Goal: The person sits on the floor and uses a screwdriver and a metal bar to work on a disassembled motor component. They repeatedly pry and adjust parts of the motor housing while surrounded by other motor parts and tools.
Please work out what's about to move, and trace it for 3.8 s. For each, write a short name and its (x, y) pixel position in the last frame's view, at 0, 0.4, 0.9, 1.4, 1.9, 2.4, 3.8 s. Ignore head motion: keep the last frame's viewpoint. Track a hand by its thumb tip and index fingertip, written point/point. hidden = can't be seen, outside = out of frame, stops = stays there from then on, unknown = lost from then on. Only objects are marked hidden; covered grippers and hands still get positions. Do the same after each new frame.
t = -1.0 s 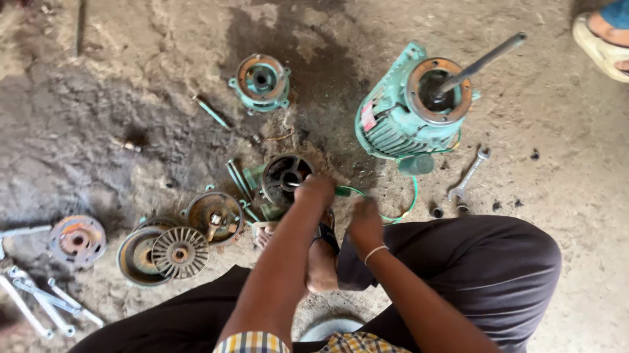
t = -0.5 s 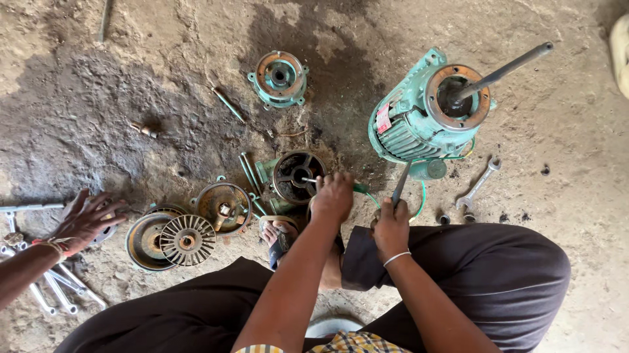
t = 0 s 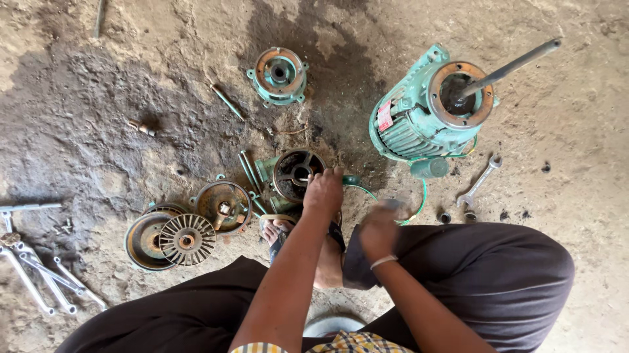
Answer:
green-handled screwdriver: (330, 180) (327, 183) (324, 191) (318, 193) (313, 196) (313, 200) (314, 203)
flat metal bar: (389, 208) (373, 199) (371, 208) (371, 187) (351, 212) (349, 239) (346, 249)
left hand: (335, 183)/(336, 174) (332, 191)/(336, 179) (333, 204)/(331, 185) (317, 202)/(328, 190) (319, 208)/(327, 192) (311, 204)/(320, 195) (306, 207)/(319, 195)
right hand: (372, 199)/(376, 201) (363, 208)/(372, 206) (352, 219)/(368, 213) (380, 205)/(390, 201) (364, 220)/(365, 209) (357, 236)/(354, 224) (352, 243)/(349, 235)

